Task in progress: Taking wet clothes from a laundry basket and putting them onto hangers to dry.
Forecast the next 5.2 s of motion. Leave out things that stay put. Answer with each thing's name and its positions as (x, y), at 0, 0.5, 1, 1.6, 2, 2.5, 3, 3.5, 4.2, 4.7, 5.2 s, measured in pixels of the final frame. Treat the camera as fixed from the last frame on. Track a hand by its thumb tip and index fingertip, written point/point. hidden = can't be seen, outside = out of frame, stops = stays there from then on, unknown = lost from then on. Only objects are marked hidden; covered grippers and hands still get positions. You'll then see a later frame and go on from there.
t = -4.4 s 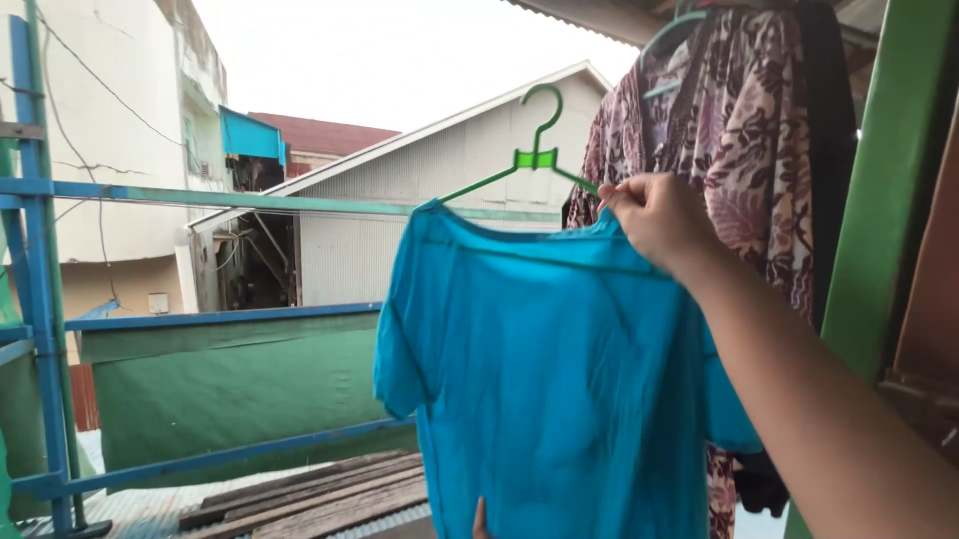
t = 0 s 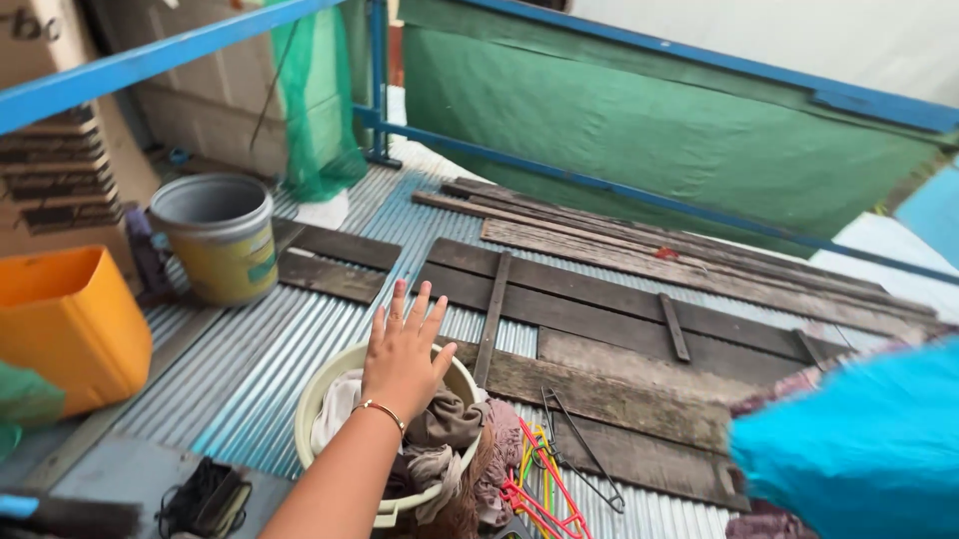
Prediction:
taupe trousers: (447, 419) (447, 419) (447, 419) (447, 419) (447, 419) (447, 419) (447, 419) (447, 419) (420, 369) (378, 336) (372, 357)
beige garment: (427, 464) (427, 464) (427, 464) (427, 464) (427, 464) (458, 398) (459, 380) (401, 366) (422, 418) stops
thin beige cloth: (447, 487) (447, 487) (447, 487) (447, 487) (447, 487) (447, 487) (447, 487) (447, 487) (447, 487) (461, 377) (422, 368)
left hand: (452, 347)/(440, 297) (418, 360)/(407, 313) (431, 364)/(425, 317) (458, 392)/(451, 355) (449, 418)/(440, 389) (449, 439)/(439, 427) (431, 388)/(439, 407) (371, 351)/(359, 359) (378, 411)/(383, 410) (341, 350)/(335, 353) (382, 387)/(387, 392)

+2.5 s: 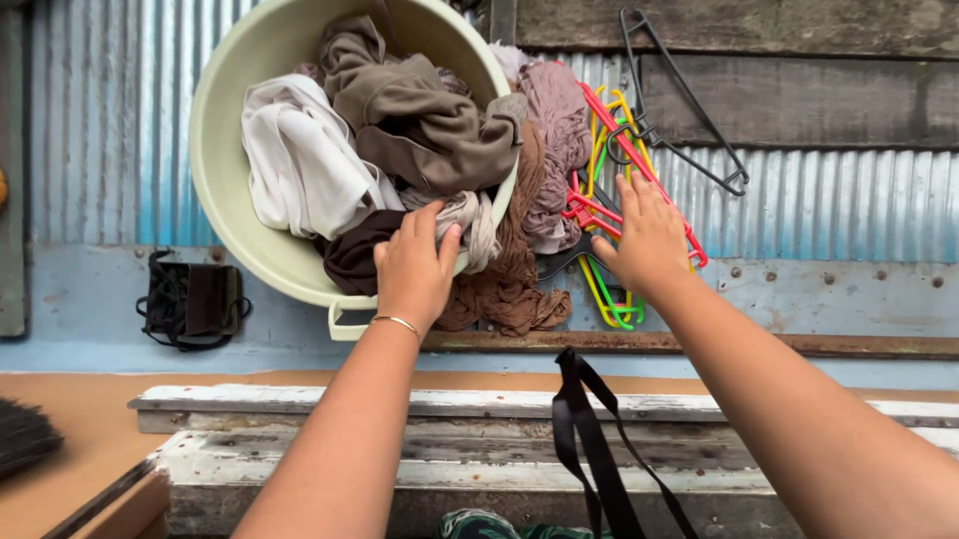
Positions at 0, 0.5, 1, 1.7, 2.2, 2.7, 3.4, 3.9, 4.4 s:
taupe trousers: (420, 117) (420, 117) (420, 117) (353, 144) (201, 111) (233, 126) (233, 126) (233, 126) hidden
beige garment: (447, 210) (442, 220) (321, 181) (344, 184) stops
thin beige cloth: (479, 228) (479, 228) (479, 228) (479, 228) (462, 207) (341, 241) (300, 98) (423, 132) (423, 132)
dark brown garment: (357, 252) (357, 252) (357, 252) (357, 252) (357, 252) (357, 252) (357, 252) (362, 215) hidden
left hand: (454, 229)/(434, 201) (386, 177)/(419, 194) (209, 141)/(211, 138) (322, 192)/(333, 179) (156, 130)/(166, 117) (305, 152)/(321, 157) (388, 211)/(358, 108) (295, 155)/(265, 135) unknown
right hand: (593, 240)/(625, 174) (543, 206)/(558, 149) (512, 222)/(520, 181) (511, 236)/(530, 215) (540, 177)/(528, 187) (384, 299)/(346, 269) (549, 255)/(539, 254) (592, 259)/(581, 261) (596, 251)/(586, 253)

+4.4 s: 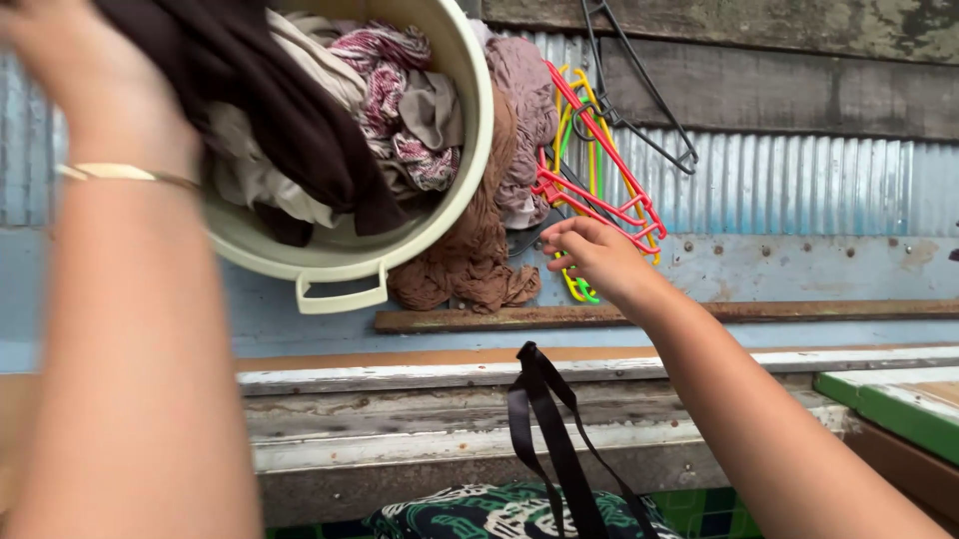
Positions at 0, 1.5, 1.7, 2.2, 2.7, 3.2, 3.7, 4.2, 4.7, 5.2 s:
taupe trousers: hidden (357, 192) (410, 179) (431, 237) (488, 429) outside outside outside hidden hidden
right hand: (555, 234)/(544, 237) (540, 253)/(523, 253) (515, 288)/(500, 250) (544, 298)/(512, 276) (674, 354)/(625, 328) outside outside outside outside unknown

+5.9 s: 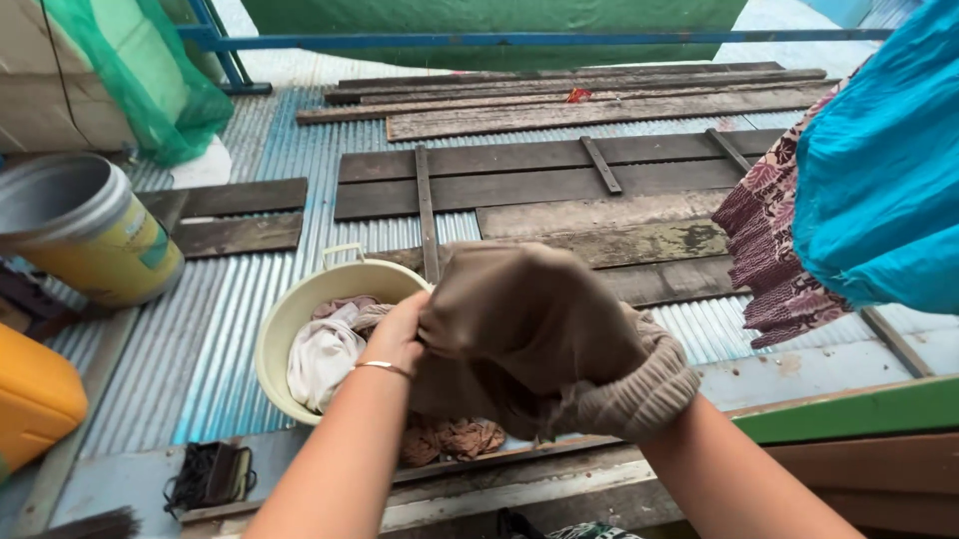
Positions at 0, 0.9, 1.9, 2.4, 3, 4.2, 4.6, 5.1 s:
taupe trousers: (539, 337) (546, 325) (555, 342) (552, 367) (573, 346) (571, 401) (564, 385) (574, 397)
left hand: (428, 283)/(445, 286) (433, 270)/(460, 270) (396, 301)/(408, 315) (520, 318)/(523, 337) (583, 245)/(613, 268) (489, 270)/(500, 297) (496, 299)/(500, 325) (510, 285)/(515, 308)
right hand: (514, 296)/(466, 274) (534, 286)/(523, 284) (530, 300)/(522, 293) (521, 332)/(512, 327) (531, 337)/(519, 320) (457, 398)/(437, 333) (495, 353)/(470, 306) (560, 327)/(512, 304)

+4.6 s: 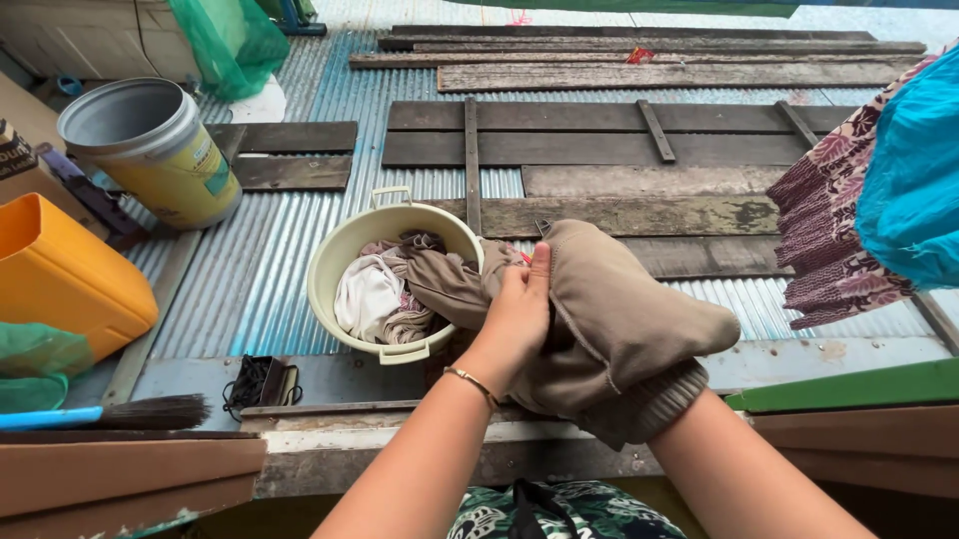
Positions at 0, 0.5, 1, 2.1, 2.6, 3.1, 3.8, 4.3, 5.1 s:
taupe trousers: (607, 329) (615, 341) (626, 358) (617, 342) (616, 332) (633, 351) (630, 354) (649, 364) (633, 316)
left hand: (545, 246)/(544, 275) (561, 231)/(562, 256) (682, 244)/(713, 263) (534, 253)/(528, 251) (555, 249)/(555, 263) (603, 289)/(574, 269) (586, 276)/(561, 282) (661, 227)/(671, 222) (569, 229)/(546, 234)
right hand: (548, 286)/(525, 243) (611, 268)/(563, 247) (658, 276)/(589, 263) (704, 297)/(660, 281) (705, 311)/(667, 292) (695, 318)/(664, 300) (695, 299)/(667, 277) (705, 289)/(680, 267) (730, 323)/(768, 293)

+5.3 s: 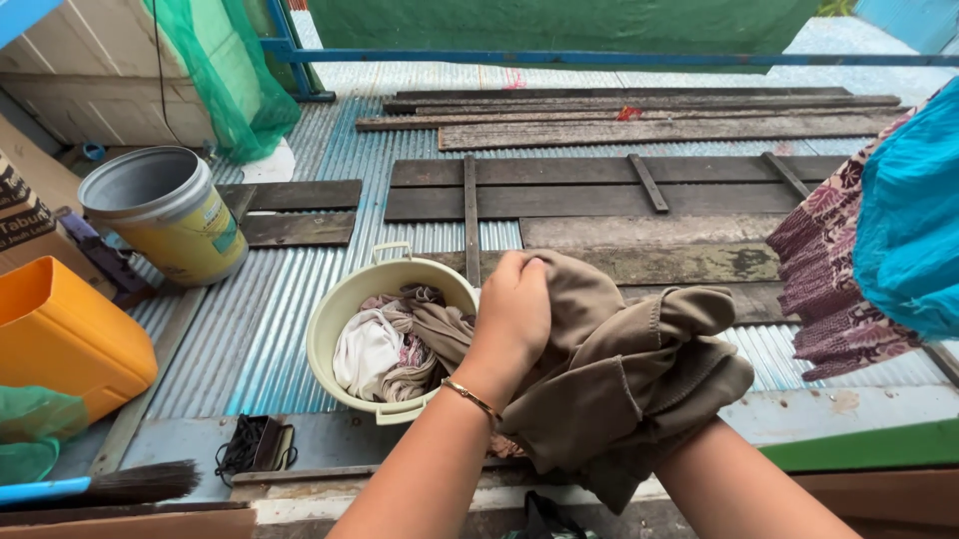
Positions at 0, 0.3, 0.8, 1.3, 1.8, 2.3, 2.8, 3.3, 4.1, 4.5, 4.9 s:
taupe trousers: (622, 367) (617, 357) (616, 378) (609, 340) (627, 333) (641, 293) (617, 266) (536, 266) (489, 338) (505, 331) (515, 324)
left hand: (538, 254)/(539, 263) (571, 246)/(535, 254) (672, 319)/(672, 336) (533, 277)/(515, 262) (563, 280)/(560, 308) (512, 404)/(502, 388) (582, 360)/(583, 349) (541, 267)/(555, 270) (453, 302)/(457, 314) (384, 273)/(394, 298) (305, 266)/(317, 281)
right hand: (692, 336)/(722, 310) (663, 314)/(689, 295) (630, 322)/(654, 306) (605, 328)/(626, 314) (581, 341)/(598, 326) (571, 346)/(583, 331) (521, 320)/(533, 302) (505, 293)/(512, 274) (514, 278)/(498, 289) (656, 272)/(633, 288) (827, 266)/(839, 276)

